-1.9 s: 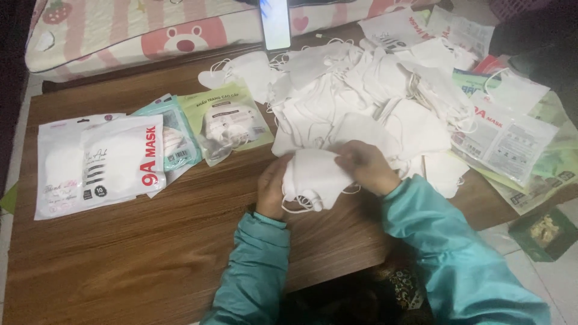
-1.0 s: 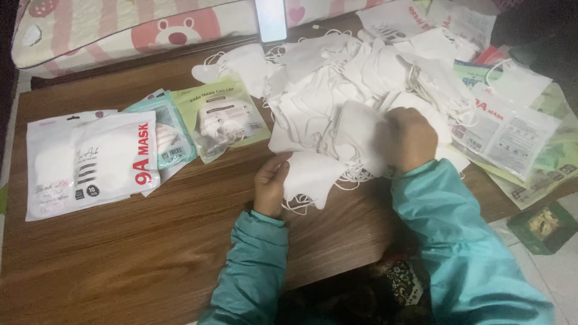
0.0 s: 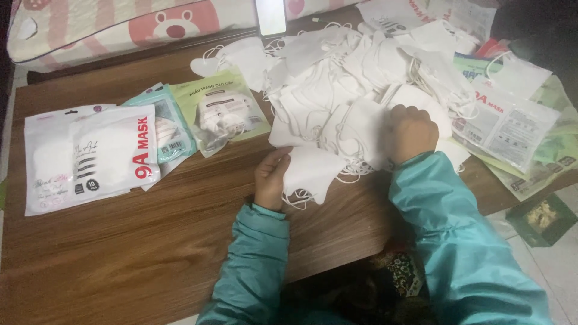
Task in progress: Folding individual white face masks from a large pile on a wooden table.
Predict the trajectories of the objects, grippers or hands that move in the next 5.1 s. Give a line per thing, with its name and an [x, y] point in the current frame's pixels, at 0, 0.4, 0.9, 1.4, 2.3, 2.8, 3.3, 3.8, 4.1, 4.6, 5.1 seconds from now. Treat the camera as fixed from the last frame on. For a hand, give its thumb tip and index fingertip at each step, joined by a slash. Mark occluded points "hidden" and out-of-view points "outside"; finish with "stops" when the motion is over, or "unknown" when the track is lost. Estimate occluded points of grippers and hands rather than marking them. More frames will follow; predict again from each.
white face mask: [367, 131] [368, 130] [366, 116] [318, 174] [312, 173] hidden hidden hidden hidden hidden hidden
white face mask: hidden hidden hidden [367, 125] [359, 133] [318, 173] [319, 174] [315, 174] hidden hidden hidden
white face mask: hidden hidden hidden hidden hidden hidden [350, 129] [391, 92] [338, 165] [317, 177] [316, 176]
left hand: [286, 156]/[288, 149] [286, 156]/[288, 148] [287, 156]/[288, 148] [293, 154]/[298, 149] [289, 156]/[293, 149] [293, 157]/[295, 152] [292, 158]/[296, 155] [291, 155]/[297, 153] [291, 155]/[296, 154] [296, 159]/[299, 156] [290, 159]/[293, 148]
right hand: [395, 127]/[398, 123] [399, 125]/[397, 127] [398, 104]/[399, 101] [334, 151]/[331, 150] [376, 126]/[377, 116] [350, 132]/[359, 116] [368, 123]/[372, 111] [410, 90]/[407, 89] [345, 142]/[341, 135] [330, 150]/[327, 147] [362, 125]/[358, 119]

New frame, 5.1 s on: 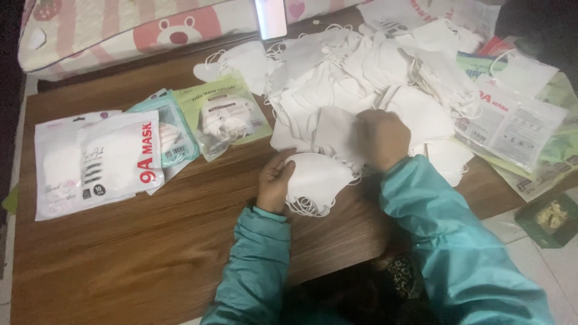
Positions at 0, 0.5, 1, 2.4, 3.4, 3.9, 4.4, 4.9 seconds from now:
white face mask: [338, 134] [332, 155] [318, 178] [321, 178] [321, 179] hidden hidden hidden
white face mask: hidden hidden hidden [387, 129] [382, 133] [365, 147] [321, 181] [327, 180]
left hand: [291, 162]/[294, 151] [292, 147]/[295, 148] [295, 154]/[300, 155] [298, 161]/[300, 158] [300, 161]/[301, 159] [294, 160]/[301, 159] [300, 161]/[302, 160] [302, 164]/[299, 149]
right hand: [362, 127]/[359, 121] [350, 142]/[340, 135] [328, 156]/[326, 153] [398, 114]/[406, 100] [407, 134]/[408, 121] [384, 126]/[386, 122] [331, 157]/[331, 152] [409, 134]/[407, 123]

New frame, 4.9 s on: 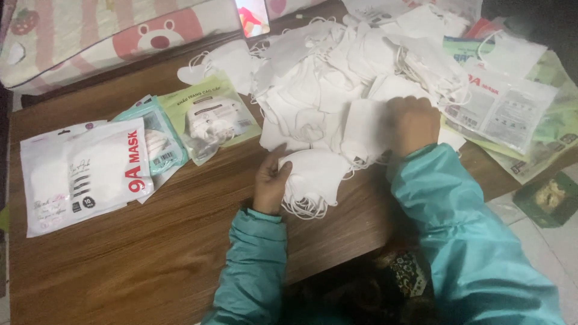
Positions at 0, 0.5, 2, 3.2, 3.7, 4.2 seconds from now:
white face mask: [366, 129] [328, 162] [314, 174] hidden hidden hidden
white face mask: hidden [400, 106] [389, 106] [343, 145] [314, 177] [313, 173]
right hand: [396, 122]/[394, 111] [339, 140]/[335, 134] [402, 114]/[414, 98] [348, 136]/[350, 129] [315, 165]/[317, 154] [368, 116]/[377, 101]

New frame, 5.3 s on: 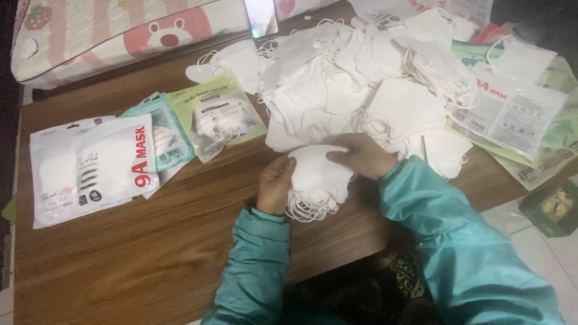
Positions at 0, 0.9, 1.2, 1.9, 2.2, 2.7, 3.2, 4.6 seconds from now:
stack of white face masks: [319, 178] [303, 188] [306, 187] [314, 173] [316, 174] [313, 174] [311, 176] [281, 162]
white face mask: [405, 108] [405, 108] [405, 108] [380, 101] [373, 105] [316, 168] [313, 171] hidden
left hand: [292, 159]/[297, 154] [250, 163]/[259, 155] [251, 160]/[259, 151] [280, 157]/[284, 150] [282, 158]/[287, 152] [286, 155]/[290, 147] [284, 155]/[292, 149] [264, 162]/[257, 140]
right hand: [323, 153]/[327, 144] [313, 194]/[310, 156] [309, 190]/[309, 158] [401, 101]/[408, 91] [391, 95]/[394, 86] [318, 150]/[321, 143] [313, 155]/[317, 145] [318, 179]/[313, 161]

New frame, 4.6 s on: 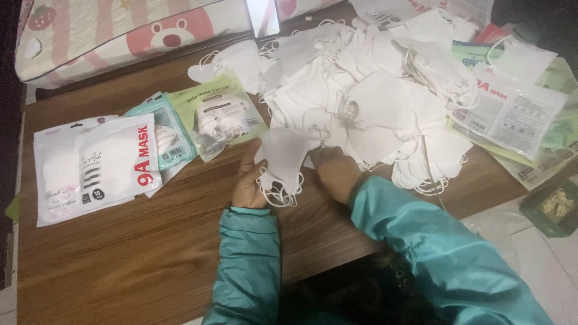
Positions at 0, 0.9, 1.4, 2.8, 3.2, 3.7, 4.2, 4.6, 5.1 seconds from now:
stack of white face masks: [284, 161] [314, 164] [311, 171] [316, 177] [317, 175] [316, 175] stops
white face mask: hidden hidden hidden [386, 101] [376, 101] [382, 100] [321, 171] stops
left hand: [267, 161]/[259, 139] [290, 157]/[294, 146] [286, 154]/[290, 150] [297, 159]/[297, 153] [296, 158]/[297, 152] [296, 158]/[296, 152] [286, 152]/[300, 152] [296, 158]/[302, 154] [295, 157]/[301, 158]
right hand: [320, 178]/[314, 160] [337, 138]/[341, 127] [369, 113]/[378, 106] [338, 135]/[341, 126] [383, 120]/[407, 86] [411, 90]/[413, 80] [337, 150]/[336, 142] [366, 124]/[372, 110] [395, 111]/[403, 89]

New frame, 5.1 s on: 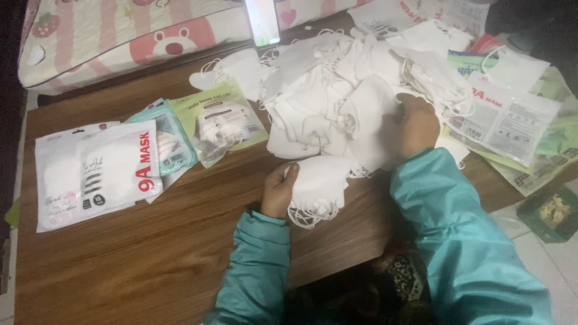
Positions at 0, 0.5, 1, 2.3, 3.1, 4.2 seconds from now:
white face mask: [372, 110] [383, 111] [383, 108] [321, 179] hidden hidden
white face mask: hidden hidden hidden [373, 127] [324, 181] [318, 172]
white face mask: hidden hidden hidden hidden [378, 118] [364, 128]
left hand: [295, 164]/[301, 164] [296, 164]/[301, 164] [297, 163]/[300, 164] [306, 169]/[301, 165] [287, 163]/[296, 165] [287, 161]/[290, 152]
right hand: [393, 118]/[401, 97] [415, 109]/[413, 94] [418, 96]/[418, 90] [397, 124]/[394, 120] [329, 168]/[324, 156] [384, 112]/[385, 104]

